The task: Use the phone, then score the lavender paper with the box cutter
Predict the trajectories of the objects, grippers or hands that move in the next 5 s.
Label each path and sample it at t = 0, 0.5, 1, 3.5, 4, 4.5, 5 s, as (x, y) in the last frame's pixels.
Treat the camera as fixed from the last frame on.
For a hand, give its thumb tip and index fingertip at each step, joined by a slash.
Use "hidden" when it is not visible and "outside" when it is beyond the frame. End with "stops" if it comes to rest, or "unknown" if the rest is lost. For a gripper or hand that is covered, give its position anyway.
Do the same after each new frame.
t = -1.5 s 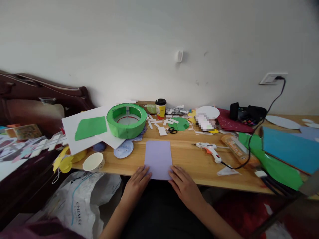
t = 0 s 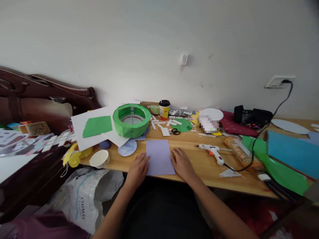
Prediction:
yellow box cutter: hidden hidden hidden hidden (174, 146) (178, 151) (173, 154)
left hand: (147, 165)/(151, 158) (154, 159)/(156, 152) (160, 150)/(161, 144) (149, 170)/(149, 162) (166, 156)/(167, 148) (167, 155)/(169, 148) (168, 154)/(169, 146)
right hand: (172, 157)/(170, 153) (171, 134)/(171, 131) (179, 137)/(181, 135) unknown

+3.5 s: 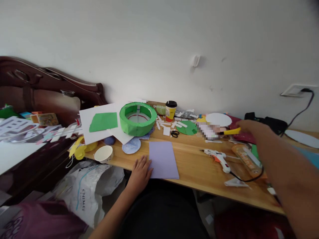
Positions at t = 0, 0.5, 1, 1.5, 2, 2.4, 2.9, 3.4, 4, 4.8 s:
yellow box cutter: hidden (179, 148) (181, 153) (177, 156) (178, 149) (176, 149) (177, 151) (176, 150) (175, 150) (183, 146)
left hand: (151, 169)/(152, 162) (170, 157)/(171, 149) (171, 156)/(173, 149) (172, 155)/(174, 148) (172, 155)/(173, 145) (172, 152)/(173, 144) (172, 152)/(174, 144) (171, 151)/(173, 143) (170, 151)/(173, 143) (167, 151)/(171, 147)

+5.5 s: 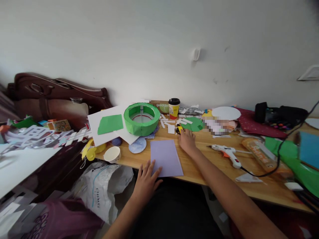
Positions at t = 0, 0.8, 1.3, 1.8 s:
left hand: (159, 180)/(162, 168) (153, 173)/(158, 165) stops
right hand: (180, 137)/(181, 132) (211, 128)/(217, 127) (207, 124)/(214, 122) (204, 126)/(216, 119)

